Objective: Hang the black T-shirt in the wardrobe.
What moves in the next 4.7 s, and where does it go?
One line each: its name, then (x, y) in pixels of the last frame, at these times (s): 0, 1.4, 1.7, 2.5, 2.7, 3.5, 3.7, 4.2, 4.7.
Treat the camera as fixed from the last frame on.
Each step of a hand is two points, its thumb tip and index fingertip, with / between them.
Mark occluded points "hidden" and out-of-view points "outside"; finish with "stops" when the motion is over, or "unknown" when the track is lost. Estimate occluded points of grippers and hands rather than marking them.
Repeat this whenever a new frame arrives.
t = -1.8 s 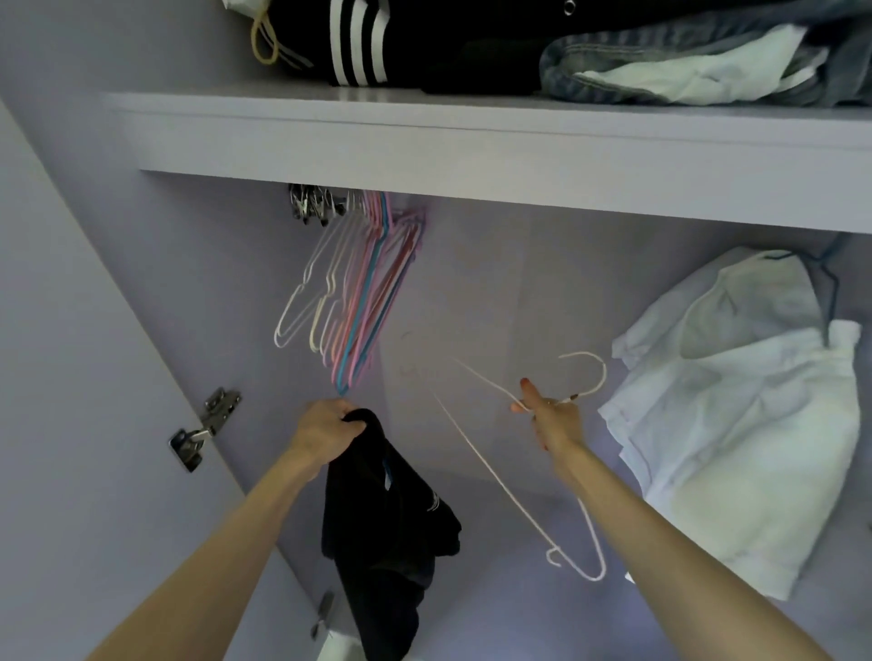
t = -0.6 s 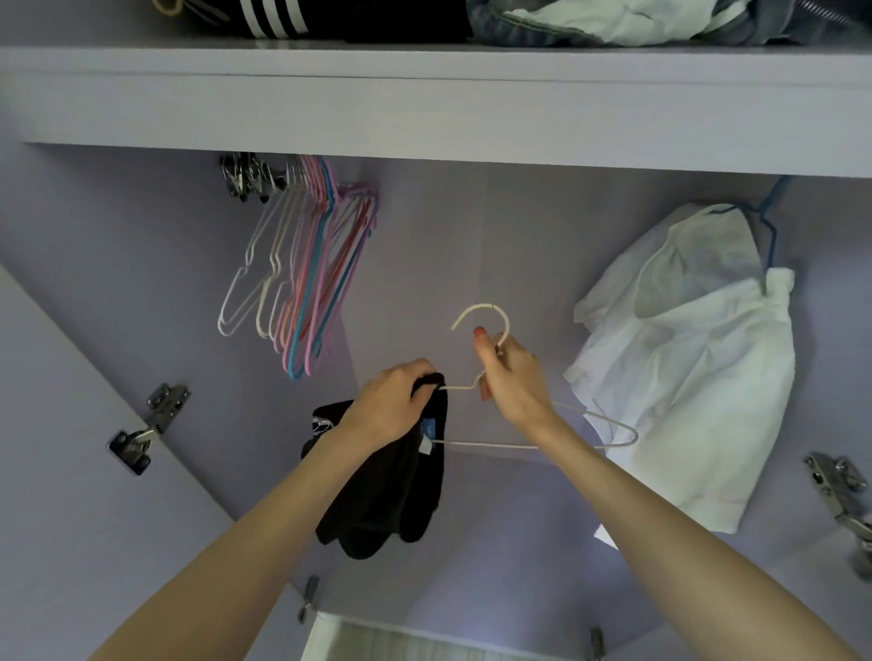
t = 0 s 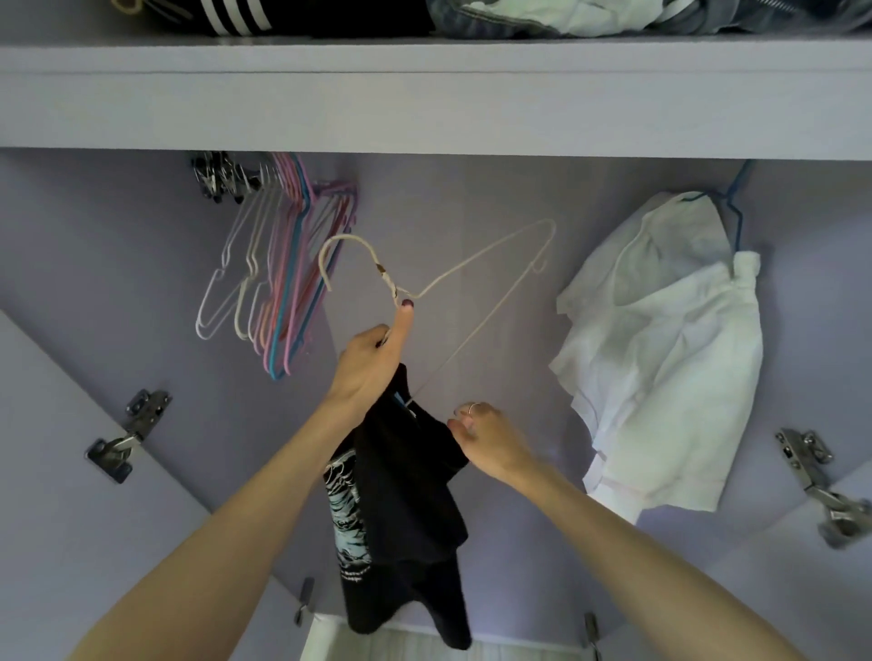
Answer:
black T-shirt: (402, 504) (417, 471) (420, 479) (408, 474) (404, 481) (434, 462) (437, 459) (452, 456) (434, 475)
white wire hanger: (429, 327) (380, 373) (387, 374) (378, 393) (384, 386) (445, 351) (475, 336) (465, 333) (453, 339)
left hand: (410, 302)/(388, 351) (340, 355)/(341, 362) (349, 358)/(353, 366) (374, 363)/(374, 368) (372, 351)/(375, 360) (436, 376)/(416, 329) (345, 358)/(341, 327) (403, 340)/(410, 346) (383, 336)/(387, 346)
right hand: (454, 420)/(458, 435) (525, 355)/(521, 356) (534, 354)/(533, 357) (492, 326)/(489, 328) (510, 341)/(510, 358) (499, 347)/(495, 350) (531, 331)/(523, 335) (518, 320)/(511, 309) (531, 337)/(532, 346)

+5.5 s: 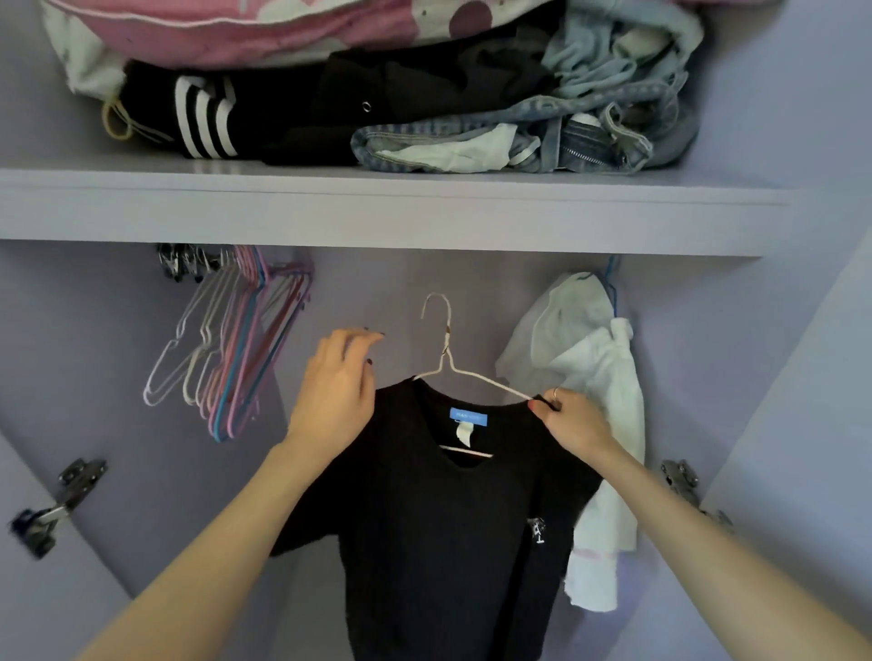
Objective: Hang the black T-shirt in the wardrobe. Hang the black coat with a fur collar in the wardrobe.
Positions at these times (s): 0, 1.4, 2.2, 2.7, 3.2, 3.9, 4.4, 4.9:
black T-shirt: (447, 525) (557, 440) (528, 409) stops
white wire hanger: (450, 382) (584, 308) (584, 296) stops
left hand: (361, 368)/(375, 336) (438, 323)/(460, 241) outside outside outside outside outside unknown
right hand: (532, 398)/(547, 419) (609, 381)/(616, 379) outside unknown

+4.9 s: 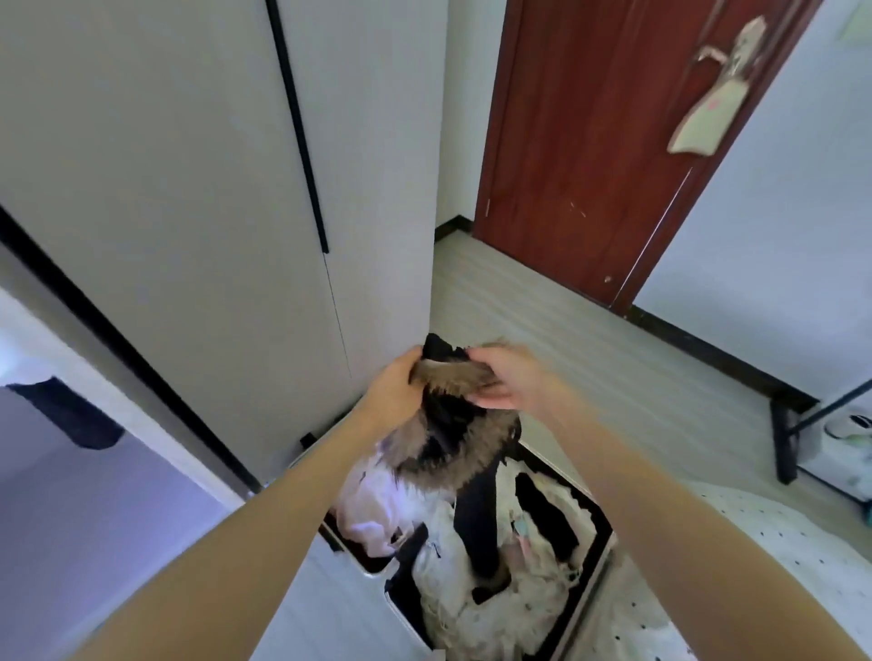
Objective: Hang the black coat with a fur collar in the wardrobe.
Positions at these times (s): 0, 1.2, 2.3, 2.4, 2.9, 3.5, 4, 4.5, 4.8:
black coat with fur collar: (456, 436) outside outside outside outside outside outside outside outside
left hand: (416, 372)/(430, 357) outside outside outside outside outside outside outside outside
right hand: (462, 354)/(463, 363) outside outside outside outside outside outside outside outside

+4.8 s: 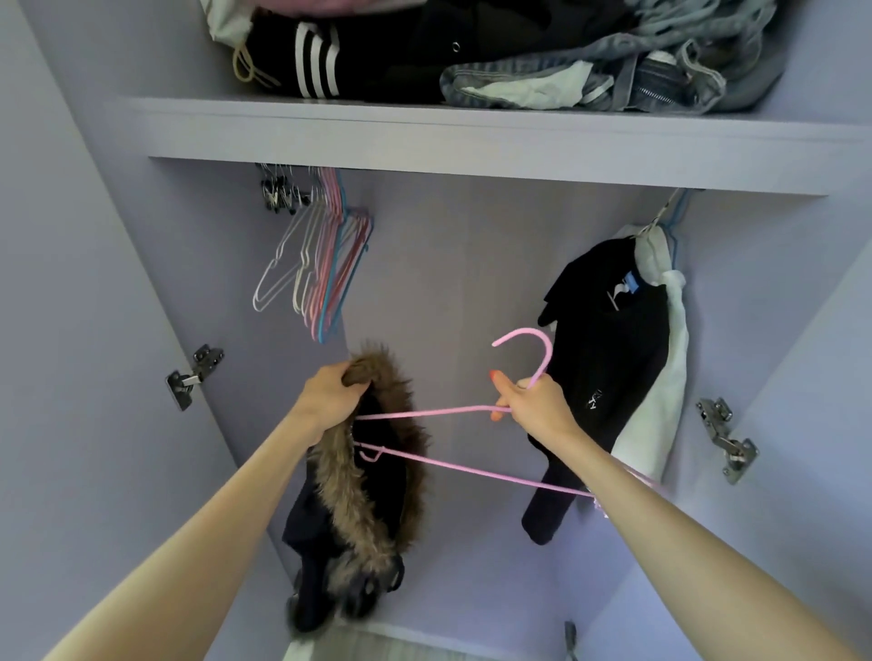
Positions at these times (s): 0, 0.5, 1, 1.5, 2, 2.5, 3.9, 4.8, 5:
black coat with fur collar: (354, 491) (389, 458) (409, 487) (405, 475) (389, 451) (425, 443) (443, 445) (450, 410) (468, 414)
pink plastic hanger: (497, 436) (452, 417) (443, 398) (453, 337) (428, 336) (403, 354) (411, 376) (464, 318) (472, 351)
left hand: (366, 378)/(370, 366) (439, 353)/(442, 360) (392, 363)/(416, 345) (416, 272)/(413, 313) (386, 266)/(387, 289) (367, 297)/(383, 298) (406, 327)/(409, 330) (375, 335)/(340, 306) (353, 283)/(337, 265)
right hand: (495, 372)/(492, 413) (480, 317)/(465, 353) (523, 329)/(521, 358) (440, 426)/(466, 375) (425, 386)/(427, 381) (527, 380)/(524, 373) (488, 358)/(497, 328) (519, 307)/(511, 296) (524, 331)/(514, 317)

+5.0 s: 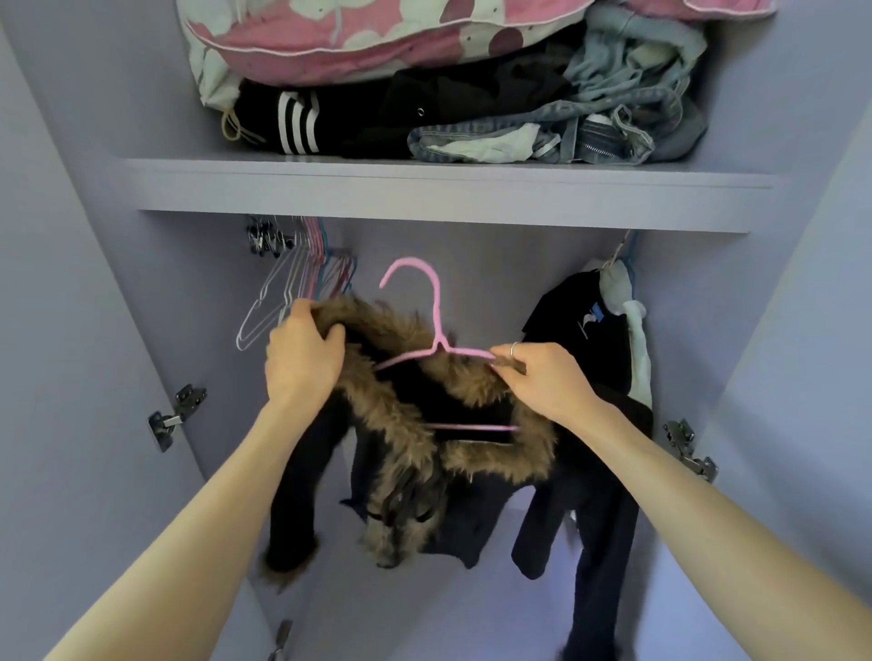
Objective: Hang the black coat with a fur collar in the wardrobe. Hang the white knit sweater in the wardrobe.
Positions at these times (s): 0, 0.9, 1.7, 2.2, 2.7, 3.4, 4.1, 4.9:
black coat with fur collar: (443, 443) (439, 478) (526, 475) (591, 405) (579, 402) (574, 435) stops
pink plastic hanger: (443, 382) (418, 377) (518, 363) (600, 278) (609, 287) (613, 282) stops
left hand: (329, 322)/(314, 304) (376, 353)/(380, 346) (430, 313)/(428, 280) (461, 261)/(470, 197) (464, 278)/(470, 199) (479, 382)/(481, 344) outside outside
right hand: (491, 361)/(483, 349) (520, 369)/(513, 358) (614, 361)/(633, 368) (629, 300)/(637, 309) (621, 324)/(630, 330) (617, 423)/(627, 406) outside outside

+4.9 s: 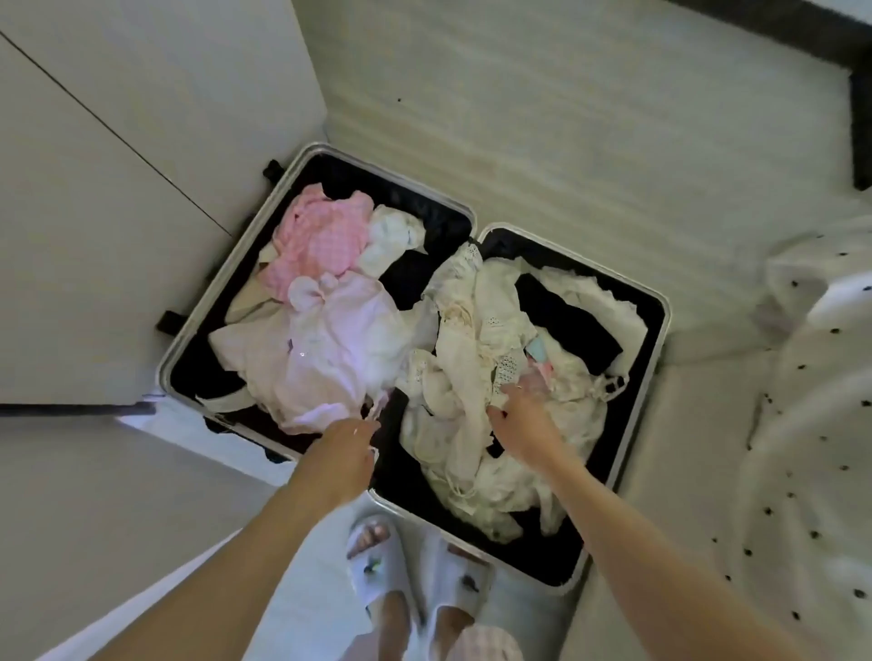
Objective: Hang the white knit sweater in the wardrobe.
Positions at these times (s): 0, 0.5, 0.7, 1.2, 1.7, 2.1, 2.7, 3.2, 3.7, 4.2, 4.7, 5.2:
white knit sweater: (474, 341) (466, 344) (470, 350) (552, 336) hidden hidden hidden hidden hidden hidden hidden hidden
left hand: (367, 445)/(378, 425) (393, 427)/(400, 394) (392, 414)/(397, 391) (521, 378)/(489, 301) unknown
right hand: (489, 403)/(500, 385) (476, 362)/(480, 359) (495, 358)/(487, 360) (602, 218)/(615, 250) unknown

